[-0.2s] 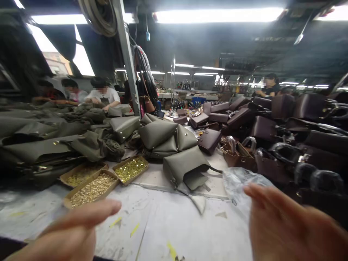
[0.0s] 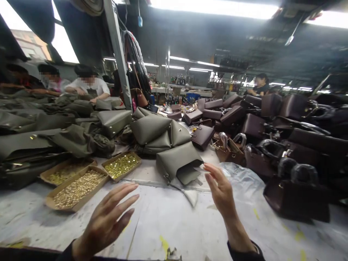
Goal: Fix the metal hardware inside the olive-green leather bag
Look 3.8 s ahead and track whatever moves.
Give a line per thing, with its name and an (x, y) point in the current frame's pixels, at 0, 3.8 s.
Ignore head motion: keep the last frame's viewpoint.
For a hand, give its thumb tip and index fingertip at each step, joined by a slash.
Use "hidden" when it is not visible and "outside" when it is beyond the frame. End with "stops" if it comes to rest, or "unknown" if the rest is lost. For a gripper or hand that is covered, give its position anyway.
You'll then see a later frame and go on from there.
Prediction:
right hand: (210, 178)/(206, 168) (134, 152)/(133, 152)

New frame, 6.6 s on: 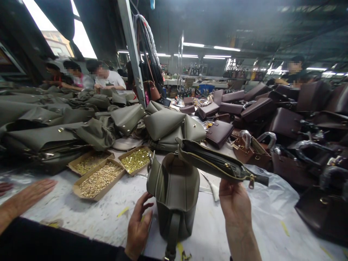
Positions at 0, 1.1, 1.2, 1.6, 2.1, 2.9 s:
olive-green leather bag: (175, 197) (179, 209) (178, 209) (180, 209) (176, 211) (164, 202)
olive zippered inner pouch: (215, 161) (181, 187) (181, 188) (181, 188) (178, 192) (188, 205)
left hand: (148, 210)/(148, 194) (172, 176)/(165, 157) (172, 172)/(168, 157) (171, 172)/(176, 178) (176, 172)/(179, 171) (181, 187)/(181, 194)
right hand: (232, 173)/(234, 170) (173, 168)/(178, 171) (174, 168)/(178, 171) (177, 166)/(180, 171) (177, 167)/(178, 173) (173, 173)/(173, 173)

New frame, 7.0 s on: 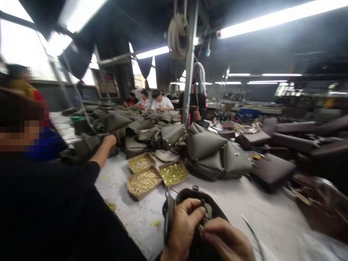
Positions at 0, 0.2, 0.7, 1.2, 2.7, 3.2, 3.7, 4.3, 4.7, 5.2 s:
olive-green leather bag: (195, 225) (203, 240) (204, 240) (205, 242) hidden (201, 242) (198, 251) (202, 250) stops
olive zippered inner pouch: (200, 236) (209, 242) (211, 240) (214, 243) hidden (200, 238) (200, 229) (206, 230) stops
left hand: (205, 209)/(205, 207) (210, 211)/(208, 210) (210, 212)/(210, 211) (212, 215)/(213, 216) unknown
right hand: (206, 229)/(205, 228) (212, 223)/(212, 223) (215, 216)/(215, 216) (217, 216)/(216, 218) unknown

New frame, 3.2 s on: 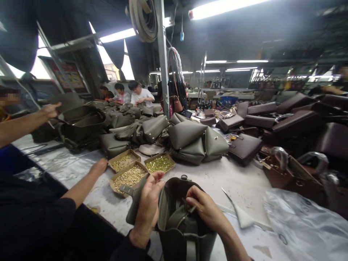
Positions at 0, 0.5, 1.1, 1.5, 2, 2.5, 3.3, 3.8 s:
olive-green leather bag: (182, 221) (182, 228) (185, 227) (187, 227) (185, 228) stops
olive zippered inner pouch: (183, 217) (183, 210) (188, 209) (190, 208) (188, 210) (185, 206) stops
left hand: (164, 180)/(162, 173) (173, 192)/(173, 182) (181, 185)/(186, 174) (186, 183)/(190, 175) (189, 178)/(193, 175) (189, 175)/(189, 174) (187, 179)/(190, 176) (187, 179)/(190, 176)
right hand: (188, 199)/(189, 201) (187, 185)/(188, 187) (193, 182)/(192, 184) (199, 185)/(197, 185) (193, 187)/(193, 186) (191, 186)/(186, 185) stops

